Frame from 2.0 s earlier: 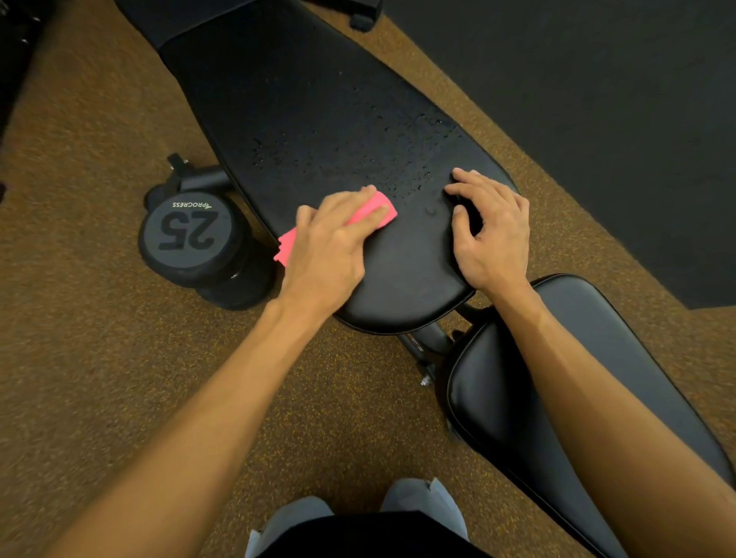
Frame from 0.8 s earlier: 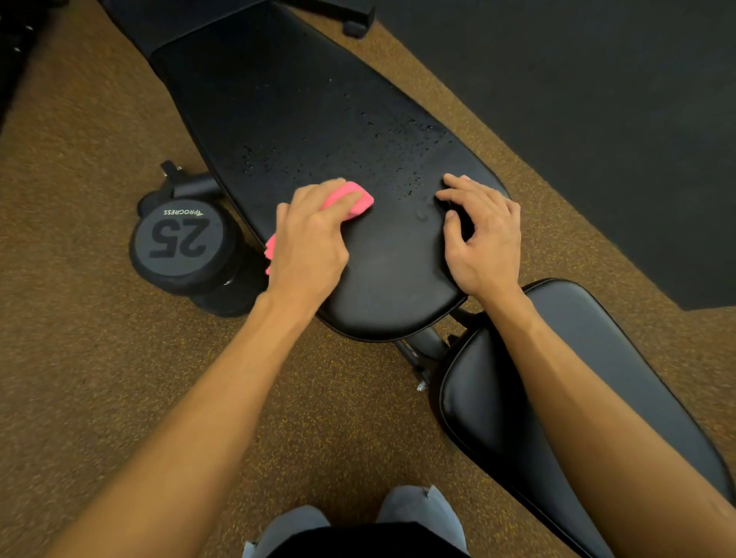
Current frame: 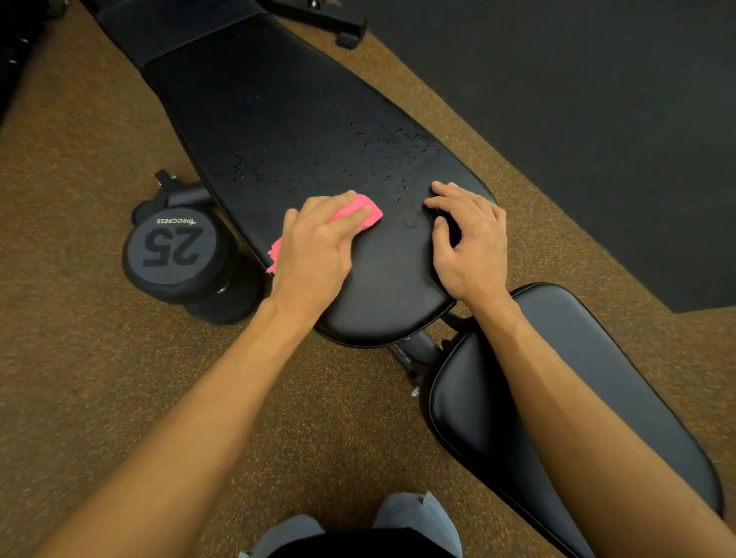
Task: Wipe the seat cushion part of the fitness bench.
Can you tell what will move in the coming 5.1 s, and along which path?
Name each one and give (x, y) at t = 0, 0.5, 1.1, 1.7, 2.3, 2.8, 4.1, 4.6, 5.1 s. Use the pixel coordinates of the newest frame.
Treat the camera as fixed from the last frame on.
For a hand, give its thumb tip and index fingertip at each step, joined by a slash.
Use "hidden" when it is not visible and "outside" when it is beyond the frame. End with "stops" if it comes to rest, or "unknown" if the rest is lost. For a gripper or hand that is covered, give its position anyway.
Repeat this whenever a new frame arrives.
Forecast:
pink cleaning cloth: (325, 230) (335, 229) (349, 217) (354, 223) (344, 214) (364, 216) (370, 183) stops
left hand: (351, 222)/(364, 211) (362, 220)/(373, 209) (386, 203)/(391, 192) (386, 217)/(397, 206) (384, 196)/(393, 188) (400, 205)/(409, 195) (404, 173)/(412, 166) (402, 174)/(415, 169) (405, 170)/(418, 167)
right hand: (443, 220)/(430, 204) (441, 221)/(431, 203) (453, 216)/(442, 201) (453, 218)/(442, 201) (457, 217)/(445, 198) (480, 200)/(476, 182) (450, 184)/(460, 166) stops

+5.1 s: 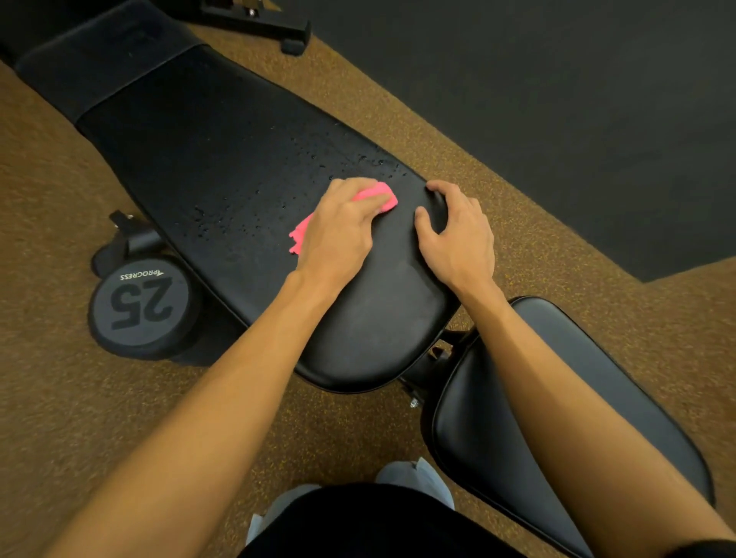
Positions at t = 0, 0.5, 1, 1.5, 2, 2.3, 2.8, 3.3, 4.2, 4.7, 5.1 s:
pink cleaning cloth: (344, 217) (338, 211) (345, 196) (355, 187) (336, 183) (339, 193) (330, 178) (335, 169) (328, 212) (349, 225) (335, 226)
left hand: (375, 205)/(388, 199) (373, 195)/(384, 187) (374, 176)/(385, 172) (390, 167)/(394, 169) (360, 166)/(372, 164) (364, 178)/(377, 172) (342, 169)/(360, 163) (346, 161)/(364, 152) (355, 197)/(359, 182) (335, 241)/(335, 204) (239, 220)/(249, 199)
right hand: (422, 208)/(429, 186) (428, 209)/(435, 187) (433, 210)/(436, 189) (436, 209)/(437, 189) (439, 208)/(438, 188) (437, 207)/(437, 187) (439, 206)/(438, 186) (438, 207)/(436, 188) (437, 206)/(436, 187) (391, 201)/(386, 179) (325, 234)/(337, 188)

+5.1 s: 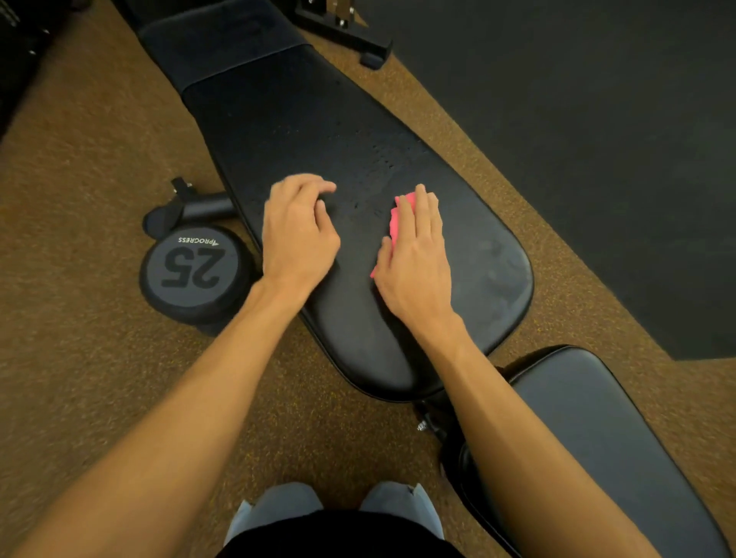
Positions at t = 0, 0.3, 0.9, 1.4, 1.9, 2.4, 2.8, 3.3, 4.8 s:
pink cleaning cloth: (400, 236) (418, 216) (390, 230) (392, 242) (389, 252) (392, 245) (377, 252) (365, 245) (289, 252)
left hand: (315, 211)/(328, 193) (320, 191)/(315, 170) (318, 193)/(316, 172) (318, 192)/(316, 173) (297, 191)/(297, 173) (296, 189)/(297, 174) (297, 190)/(298, 173) (261, 194)/(266, 172) (231, 194)/(240, 174)
right hand: (390, 241)/(411, 201) (413, 199)/(428, 167) (399, 235)/(374, 200) (378, 224)/(374, 210) (374, 231)/(368, 213) (377, 218)/(374, 202) (361, 230)/(356, 213) (348, 219)/(345, 205) (276, 237)/(260, 219)

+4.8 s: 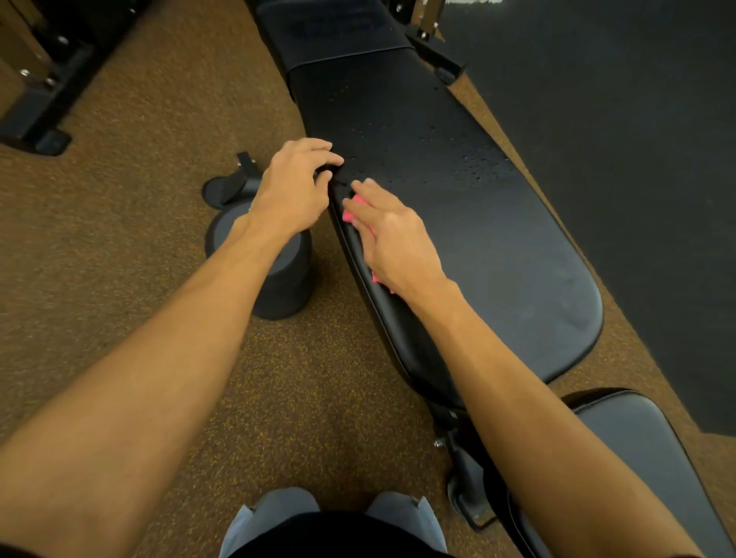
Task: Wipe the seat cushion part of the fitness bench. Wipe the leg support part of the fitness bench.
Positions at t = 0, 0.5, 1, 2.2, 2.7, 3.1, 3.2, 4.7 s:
pink cleaning cloth: (370, 240) (355, 235) (343, 228) (349, 238) (341, 245) (316, 181) (319, 193) (407, 207)
left hand: (324, 174)/(336, 156) (306, 164)/(327, 148) (295, 161)/(318, 143) (294, 202)/(304, 190) (339, 210)/(332, 199) (302, 138)/(302, 146) (307, 148)/(317, 162) (411, 163)/(403, 138)
right hand: (361, 223)/(349, 204) (340, 213)/(329, 199) (330, 206)/(321, 195) (354, 239)/(358, 221) (406, 236)/(403, 217) (443, 240)/(439, 221) (435, 241)/(432, 227) (494, 230)/(485, 211)

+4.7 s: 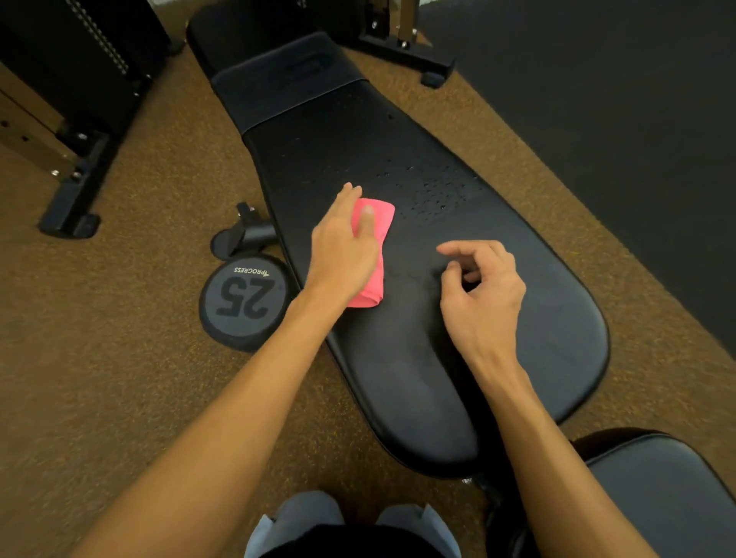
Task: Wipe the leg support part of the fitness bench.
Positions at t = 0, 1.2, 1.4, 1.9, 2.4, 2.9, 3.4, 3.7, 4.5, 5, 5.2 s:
pink cleaning cloth: (367, 253) (396, 257) (434, 224) (439, 227) (451, 219) (446, 202) (423, 202) (435, 219) (417, 172) (397, 167) (424, 178)
left hand: (359, 211)/(351, 184) (340, 162)/(343, 140) (339, 162)/(343, 141) (340, 163)/(344, 142) (341, 164)/(344, 143) (343, 164)/(343, 145) (342, 162)/(344, 144) (344, 163)/(345, 144) (341, 160)/(338, 138) (341, 160)/(338, 139) (335, 159)/(331, 137)
right hand: (457, 268)/(442, 251) (393, 243)/(386, 216) (430, 198)/(436, 180) (439, 207)/(442, 184) (449, 196)/(446, 182) (439, 184)/(435, 180) (416, 185)/(407, 169) (419, 195)/(422, 177) (402, 144)/(405, 142) (382, 145)/(380, 135) (412, 153)/(410, 150)

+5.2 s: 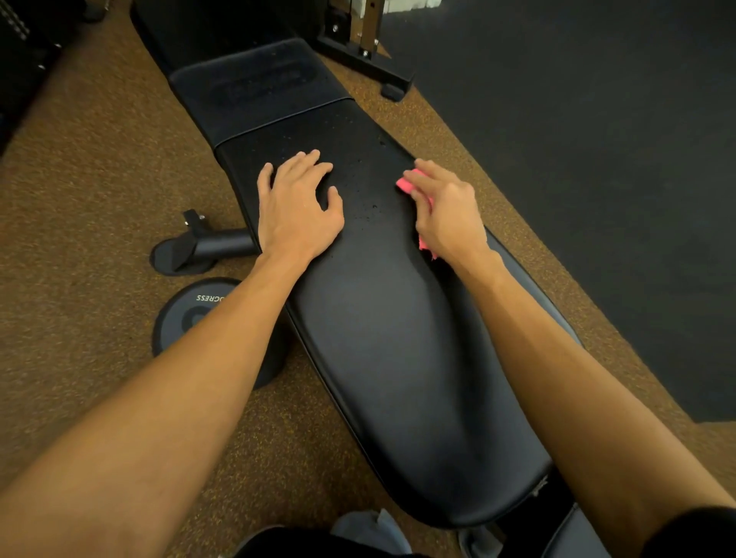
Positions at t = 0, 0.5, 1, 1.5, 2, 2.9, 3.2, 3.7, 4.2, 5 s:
pink cleaning cloth: (422, 213) (410, 229) (403, 214) (402, 218) (372, 223) (345, 205) (379, 212) (374, 211) (347, 222) (336, 235)
left hand: (330, 186)/(323, 161) (326, 186)/(324, 163) (322, 191)/(323, 166) (295, 164)/(300, 148) (292, 161)/(298, 146) (286, 160)/(295, 145) (284, 160)/(295, 145) (285, 161)/(295, 145) (264, 167)/(272, 151) (254, 171)/(266, 155)
right hand: (413, 187)/(407, 182) (400, 212)/(391, 194) (395, 188)/(397, 170) (389, 183)/(398, 175) (354, 197)/(354, 183) (326, 182)/(326, 168) (362, 181)/(363, 169) (355, 178)/(358, 167) (326, 190)/(330, 178) (319, 208)/(314, 190)

